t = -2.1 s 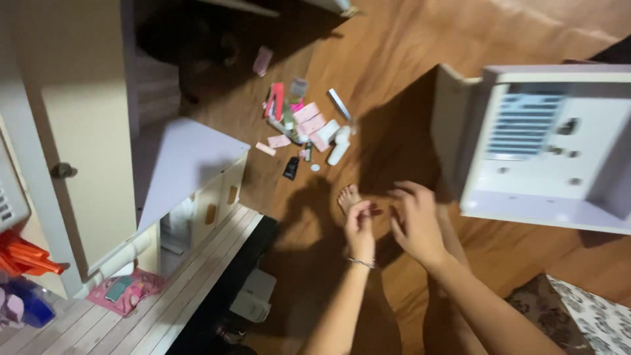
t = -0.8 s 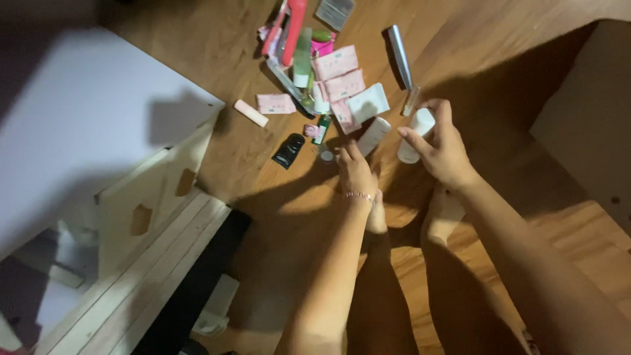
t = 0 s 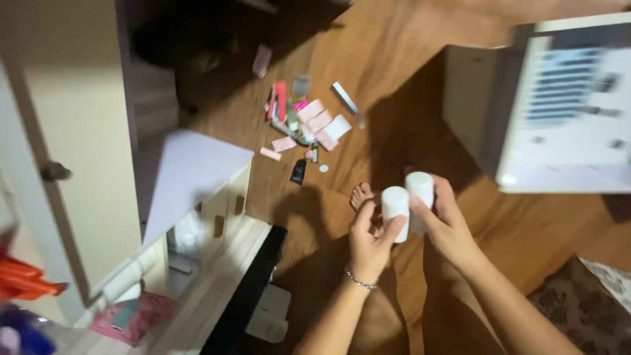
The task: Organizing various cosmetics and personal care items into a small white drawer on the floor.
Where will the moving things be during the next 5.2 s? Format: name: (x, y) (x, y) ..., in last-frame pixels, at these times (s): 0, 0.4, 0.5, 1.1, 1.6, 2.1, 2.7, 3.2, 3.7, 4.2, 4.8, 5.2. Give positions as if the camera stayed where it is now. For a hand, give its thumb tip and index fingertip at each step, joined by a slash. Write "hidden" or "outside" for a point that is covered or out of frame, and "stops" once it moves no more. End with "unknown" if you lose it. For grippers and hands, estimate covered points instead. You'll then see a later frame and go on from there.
white cylindrical bottle: (395, 212) outside outside (606, 135) (530, 154) stops
white cylindrical bottle: (420, 197) outside outside (579, 157) (559, 160) (522, 176) stops
bunch of pink packets: (317, 120) (317, 120) (317, 120) (317, 120) (317, 120) (317, 120) (317, 120) (326, 141) (288, 163) (281, 169) (339, 246) (394, 331)
single pink packet: hidden hidden hidden hidden hidden hidden hidden (307, 126) (320, 131) (331, 128) (377, 244) outside
left hand: (403, 216)/(390, 198) (628, 176)/(610, 145) outside/(628, 117) (604, 148)/(617, 119) (568, 209)/(566, 164) (378, 209)/(371, 196) (332, 158)/(328, 160) (329, 156)/(322, 156) (283, 152)/(273, 169) (290, 165)/(271, 171) (339, 262)/(324, 228) outside/(383, 308)
right hand: (414, 200)/(417, 177) outside outside (599, 167)/(607, 139) (598, 173)/(609, 139) (412, 211)/(405, 193) (323, 140)/(309, 120) (319, 139)/(312, 118) (322, 129)/(323, 121) (326, 141)/(335, 129) (355, 254)/(357, 236) outside/(431, 343)

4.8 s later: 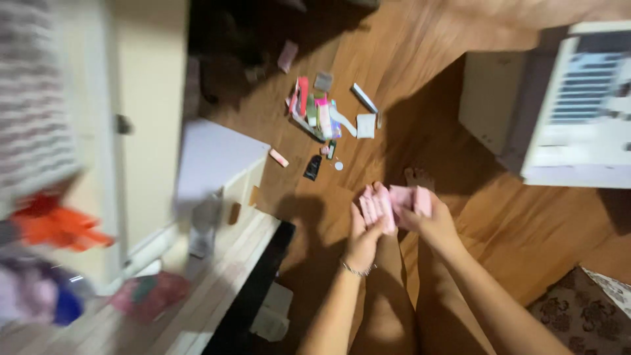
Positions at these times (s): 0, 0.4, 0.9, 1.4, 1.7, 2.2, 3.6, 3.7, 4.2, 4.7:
bunch of pink packets: (380, 208) (451, 267) outside outside outside outside outside outside outside outside
single pink packet: (422, 202) (559, 312) outside outside outside outside outside outside outside outside
left hand: (385, 217)/(369, 188) (471, 298)/(450, 237) outside outside outside outside outside outside outside outside
right hand: (400, 211)/(400, 195) (502, 311)/(496, 268) outside outside outside outside outside outside outside outside

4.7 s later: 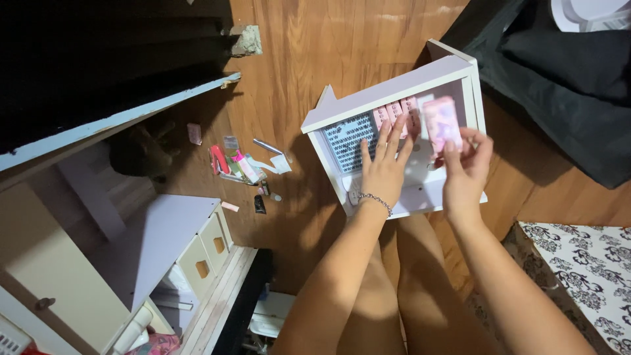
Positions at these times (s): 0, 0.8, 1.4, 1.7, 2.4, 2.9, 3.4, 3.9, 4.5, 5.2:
bunch of pink packets: (395, 115) (394, 118) (405, 113) (398, 114) (403, 116) (404, 116) (402, 111) (402, 112) (405, 114) (408, 114)
single pink packet: (443, 124) (439, 102) stops
left hand: (392, 164)/(411, 131) (391, 138)/(370, 120) (398, 125)/(381, 100) (389, 130)/(368, 114) (397, 132)/(374, 110) (384, 134)/(379, 110) (395, 143)/(408, 117) (390, 145)/(417, 120) (388, 144)/(416, 120) (401, 145)/(406, 119)
right hand: (446, 141)/(455, 129) (421, 126)/(415, 128) (415, 127)/(428, 127) (403, 128)/(422, 126) (407, 132)/(423, 130) (406, 141)/(405, 122) (412, 144)/(415, 130) (433, 122)/(449, 115) (446, 117)/(440, 121) (455, 115)/(443, 116)

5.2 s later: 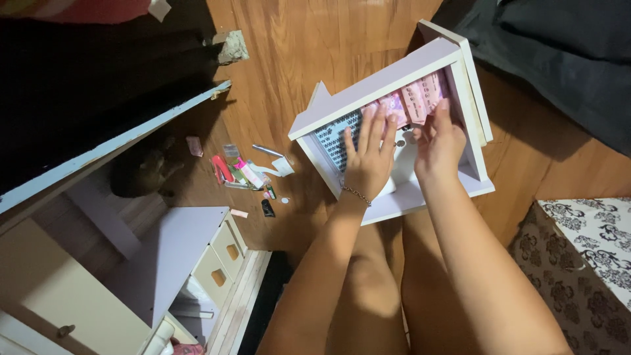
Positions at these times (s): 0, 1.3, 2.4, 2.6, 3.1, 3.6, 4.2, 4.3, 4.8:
bunch of pink packets: (396, 107) (395, 103) (363, 106) stops
single pink packet: (433, 92) (406, 90) stops
green tube with white cap: (238, 174) (238, 174) (238, 174) (238, 174) (238, 174) (238, 174) (240, 174) (241, 184) (222, 269)
pink and white tube: (249, 174) (249, 174) (249, 174) (249, 174) (249, 174) (249, 174) (247, 171) (248, 178) (233, 275)
green jade face roller: hidden hidden hidden hidden (249, 166) (249, 166) (250, 169) (252, 178) (228, 263)
left hand: (391, 142)/(392, 115) (382, 157)/(369, 129) (281, 283)/(273, 273) (258, 297)/(250, 288) (271, 252)/(267, 247) (245, 183)/(232, 181) (248, 185)/(235, 180) (250, 193)/(238, 188) (223, 293)/(222, 276)
right hand: (446, 103)/(434, 105) (408, 107)/(402, 111) (351, 232)/(352, 228) (275, 262)/(276, 258) (263, 232)/(265, 225) (250, 179)/(249, 173) (248, 182)/(251, 176) (250, 190)/(252, 181) (232, 291)/(230, 273)

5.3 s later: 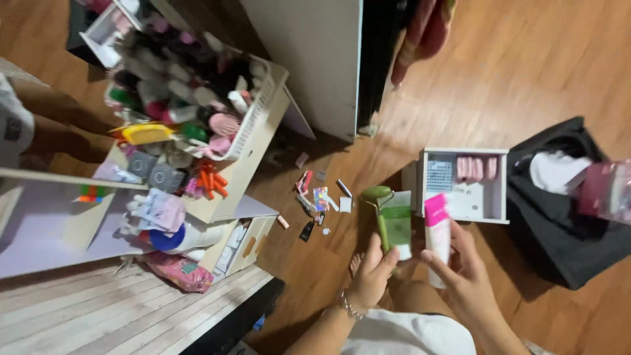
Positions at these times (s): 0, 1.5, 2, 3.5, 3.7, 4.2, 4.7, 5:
green tube with white cap: (397, 225) (493, 198) (481, 196) (478, 190) stops
pink and white tube: (438, 237) (513, 194) (500, 193) (494, 189) stops
green jade face roller: (381, 219) (476, 201) (471, 198) (471, 188) (456, 181) (444, 163) (434, 166) (434, 166)
left hand: (396, 246)/(401, 229) (494, 210)/(480, 198) (483, 205)/(472, 197) (480, 194)/(478, 191) (464, 188)/(463, 189) (463, 204)/(450, 192) (454, 225)/(444, 218) (442, 224)/(433, 213)
right hand: (427, 253)/(437, 219) (513, 198)/(507, 193) (499, 193)/(497, 191) (495, 194)/(493, 185) (469, 186)/(467, 183) (445, 167)/(446, 166) (448, 177)/(452, 168) (441, 212)/(438, 200)

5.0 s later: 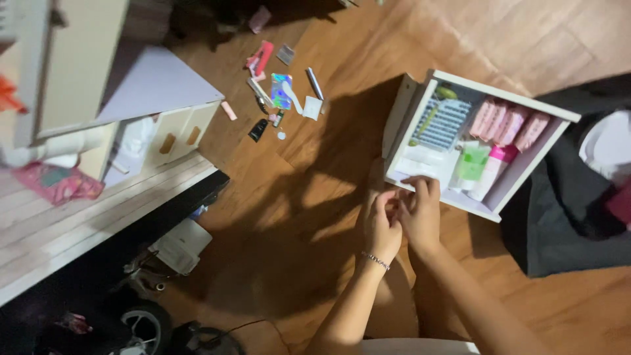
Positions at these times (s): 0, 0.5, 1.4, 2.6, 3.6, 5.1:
silver cosmetic pen: (314, 83) (314, 83) (340, 90) (324, 109) (462, 189) (445, 151)
curved white nail file: (293, 97) (293, 97) (293, 97) (305, 101) (449, 200) hidden
clear file case and metal tools: (260, 95) (260, 95) (280, 106) (276, 121) (380, 172) (395, 153)
left hand: (399, 212)/(394, 194) (306, 222)/(301, 213) (281, 100)/(265, 100) (278, 107)/(278, 105) (417, 185)/(429, 177) (421, 143)/(426, 139)
right hand: (404, 198)/(408, 182) (314, 185)/(320, 171) (326, 95)/(335, 80) (299, 105)/(304, 108) (466, 204)/(466, 201) (447, 150)/(461, 146)

